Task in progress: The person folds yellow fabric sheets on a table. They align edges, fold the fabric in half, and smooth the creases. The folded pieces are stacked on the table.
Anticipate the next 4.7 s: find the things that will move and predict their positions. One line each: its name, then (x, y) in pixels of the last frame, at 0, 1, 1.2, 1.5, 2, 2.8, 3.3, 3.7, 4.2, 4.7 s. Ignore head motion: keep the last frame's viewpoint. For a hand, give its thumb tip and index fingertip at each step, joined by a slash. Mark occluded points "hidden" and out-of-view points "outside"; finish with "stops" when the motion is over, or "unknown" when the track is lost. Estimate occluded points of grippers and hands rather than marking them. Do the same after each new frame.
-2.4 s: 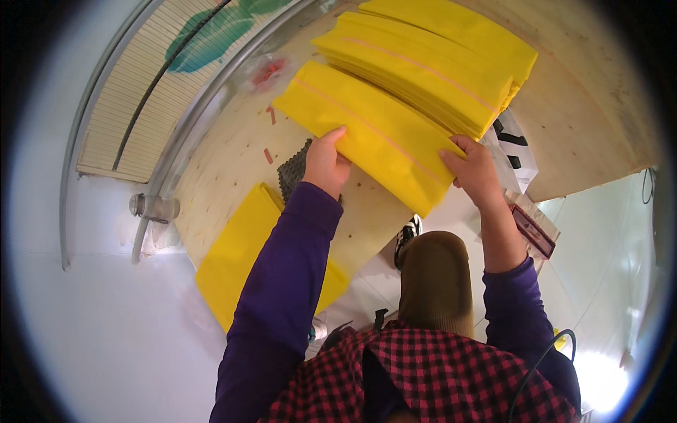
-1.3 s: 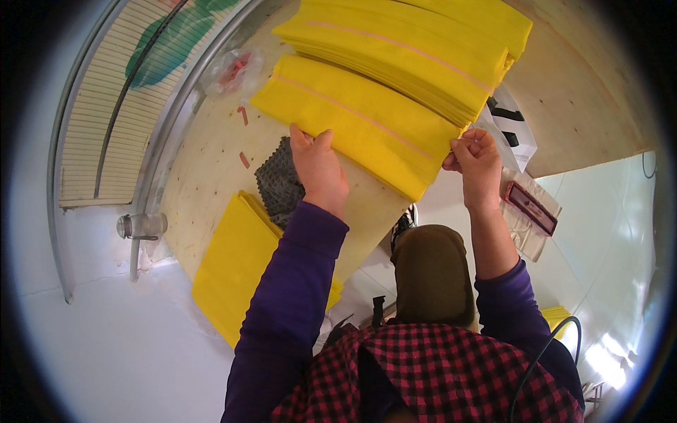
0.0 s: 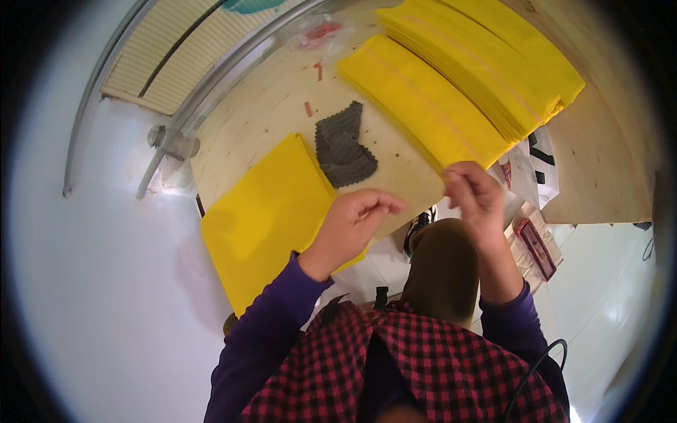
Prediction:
dark gray cloth: (343, 148) (314, 95) (295, 102) (302, 99) stops
stack of flat yellow fabric sheets: (275, 220) (275, 220) (275, 220) (275, 220) (273, 231) (269, 240) (270, 237) (272, 231) stops
left hand: (380, 210)/(395, 203) (194, 348)/(195, 335) (185, 289)/(187, 268) (208, 289)/(207, 278) (228, 265)/(224, 254) (232, 281)/(226, 270) (235, 273)/(232, 264) (227, 258)/(225, 249) (232, 262)/(228, 253) (233, 264)/(231, 255)
right hand: (451, 178)/(445, 174) (314, 93)/(324, 81) (313, 98)/(321, 84) (347, 177)/(348, 160) (351, 221)/(356, 189) (349, 220)/(342, 203) (332, 213)/(329, 200) (325, 194)/(323, 183) (323, 206)/(321, 194) (325, 208)/(321, 196)

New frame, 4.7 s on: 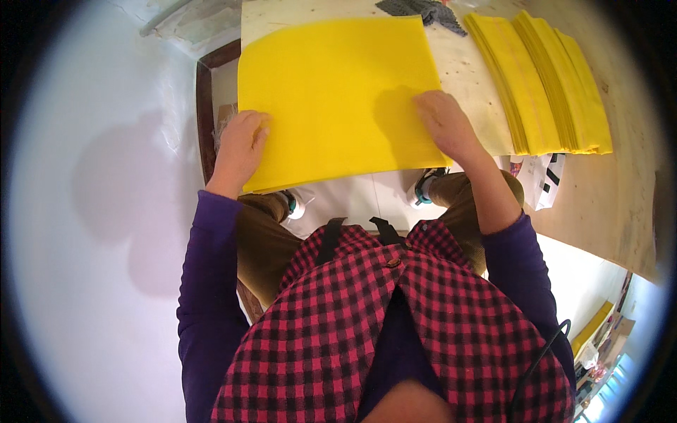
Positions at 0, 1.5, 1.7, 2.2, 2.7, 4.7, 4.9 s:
left hand: (262, 123)/(264, 111) (264, 154)/(265, 140) (263, 154)/(264, 140) unknown
right hand: (419, 106)/(416, 93) (467, 150)/(466, 141) (462, 144)/(461, 136) (447, 135)/(445, 121) (445, 127)/(446, 123) (456, 113)/(457, 97) (441, 93)/(446, 79)

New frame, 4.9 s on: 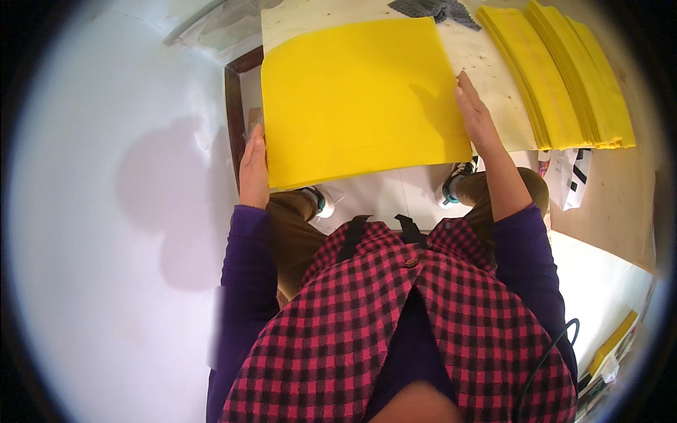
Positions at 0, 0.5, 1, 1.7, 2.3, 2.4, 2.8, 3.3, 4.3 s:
left hand: (258, 137)/(261, 125) (269, 155)/(265, 134) (275, 162)/(276, 152) (270, 159)/(274, 151) (268, 161)/(272, 152) (268, 163)/(273, 154) (266, 161)/(265, 144) (272, 138)/(267, 122) (254, 143)/(256, 130)

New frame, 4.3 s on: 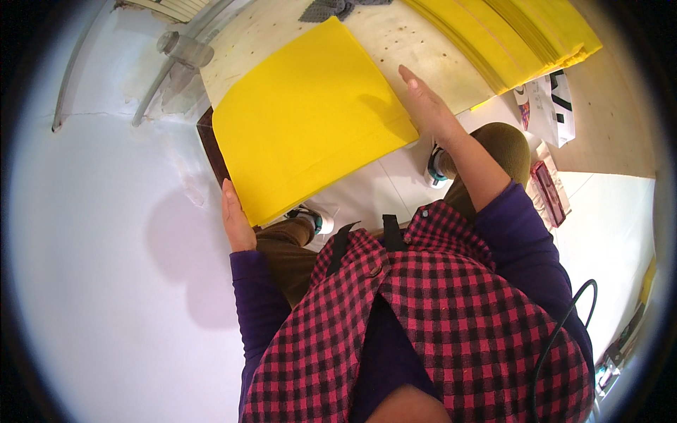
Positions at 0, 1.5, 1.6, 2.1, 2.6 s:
dark gray cloth: (338, 5) (338, 5) (338, 5) outside (485, 62)
left hand: (227, 193)/(228, 180) (346, 155)/(339, 128) (348, 156)/(340, 129) (351, 159)/(343, 131) (348, 154)/(340, 129)
right hand: (407, 82)/(401, 71) (387, 26)/(387, 28) (369, 10)/(369, 6) outside (484, 31)/(490, 52)

